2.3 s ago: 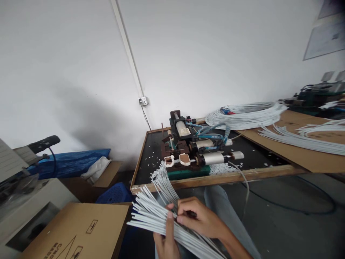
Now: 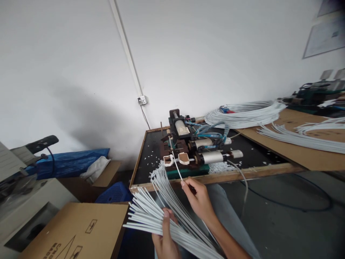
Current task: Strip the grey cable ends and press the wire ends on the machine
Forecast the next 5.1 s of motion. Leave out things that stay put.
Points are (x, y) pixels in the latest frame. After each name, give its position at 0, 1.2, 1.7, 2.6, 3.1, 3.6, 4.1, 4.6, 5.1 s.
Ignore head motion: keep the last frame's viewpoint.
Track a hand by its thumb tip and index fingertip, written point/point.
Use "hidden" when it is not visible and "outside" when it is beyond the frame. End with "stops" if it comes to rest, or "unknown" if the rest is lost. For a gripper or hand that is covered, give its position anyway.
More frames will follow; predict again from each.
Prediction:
grey cable: hidden hidden (175, 217) (182, 182) (182, 181) (182, 181) (181, 181) (170, 205) hidden
right hand: (183, 181)/(187, 193) (183, 181)/(187, 193) (173, 213)/(177, 220) (184, 181)/(184, 189) (183, 179)/(183, 187) (182, 179)/(183, 187) (182, 179)/(183, 187) (171, 202)/(173, 213) (172, 217)/(184, 227)

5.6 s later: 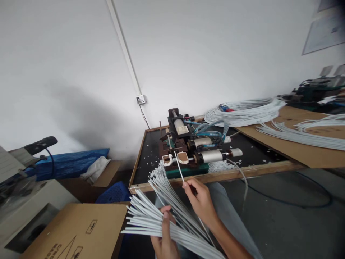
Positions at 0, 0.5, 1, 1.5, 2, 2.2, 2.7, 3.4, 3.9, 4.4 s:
grey cable: (184, 183) (181, 180) (180, 180) (179, 180) (171, 201) hidden hidden hidden hidden hidden
grey cable: hidden hidden hidden hidden hidden (174, 218) (183, 187) (181, 183) stops
right hand: (185, 182)/(186, 192) (182, 178)/(183, 189) (181, 178)/(183, 188) (180, 178)/(182, 189) (172, 199)/(177, 210) (170, 217)/(184, 223) (184, 186)/(185, 197) (182, 182)/(183, 193) stops

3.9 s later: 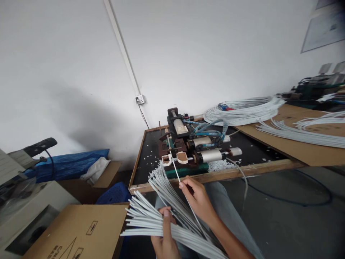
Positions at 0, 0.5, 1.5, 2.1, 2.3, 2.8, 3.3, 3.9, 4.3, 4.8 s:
grey cable: hidden hidden (173, 216) (185, 191) (185, 185) (181, 181) (180, 181) (181, 180) (170, 198) hidden
right hand: (182, 182)/(183, 192) (182, 181)/(184, 192) (173, 218)/(180, 224) (185, 192)/(188, 200) (186, 184)/(186, 191) (181, 180)/(181, 187) (181, 181)/(181, 187) (181, 180)/(182, 187) (173, 197)/(176, 203) (172, 218)/(186, 222)

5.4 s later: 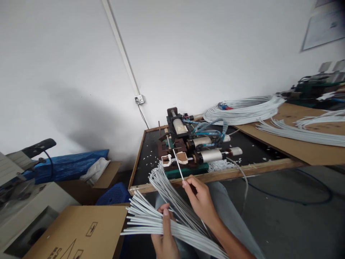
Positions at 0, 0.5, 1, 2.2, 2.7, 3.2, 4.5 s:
grey cable: hidden hidden hidden hidden (173, 217) (176, 211) (183, 184)
right hand: (184, 181)/(187, 192) (182, 181)/(185, 193) (181, 179)/(184, 191) (183, 181)/(185, 192) (171, 215)/(183, 219) (176, 210)/(186, 217) (184, 182)/(187, 193)

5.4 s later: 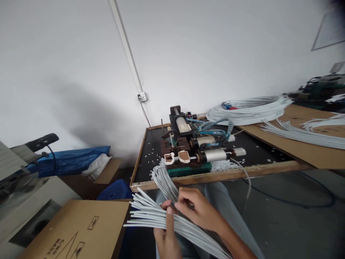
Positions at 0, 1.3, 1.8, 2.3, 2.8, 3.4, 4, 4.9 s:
grey cable: (176, 204) (183, 174) (182, 173) (181, 174) (171, 189) hidden hidden hidden
grey cable: hidden hidden hidden hidden hidden (181, 195) (185, 178) (184, 176)
right hand: (175, 201)/(184, 209) (183, 174)/(188, 187) (182, 173)/(187, 185) (182, 174)/(186, 186) (175, 187)/(178, 197) (183, 193)/(186, 201) (186, 177)/(190, 188) (185, 175)/(188, 186)

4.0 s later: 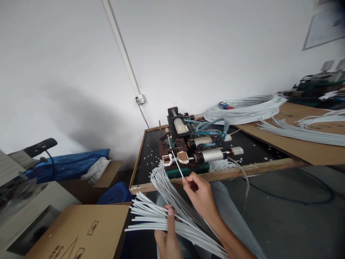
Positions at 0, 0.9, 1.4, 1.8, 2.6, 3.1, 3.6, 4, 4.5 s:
grey cable: (184, 179) (182, 177) (181, 178) (182, 186) hidden hidden hidden hidden hidden
grey cable: hidden hidden hidden hidden (183, 197) (186, 183) stops
right hand: (185, 178)/(189, 188) (184, 176)/(187, 186) (182, 177)/(186, 186) (182, 184)/(188, 195) (183, 197)/(188, 205) (186, 182)/(192, 193) stops

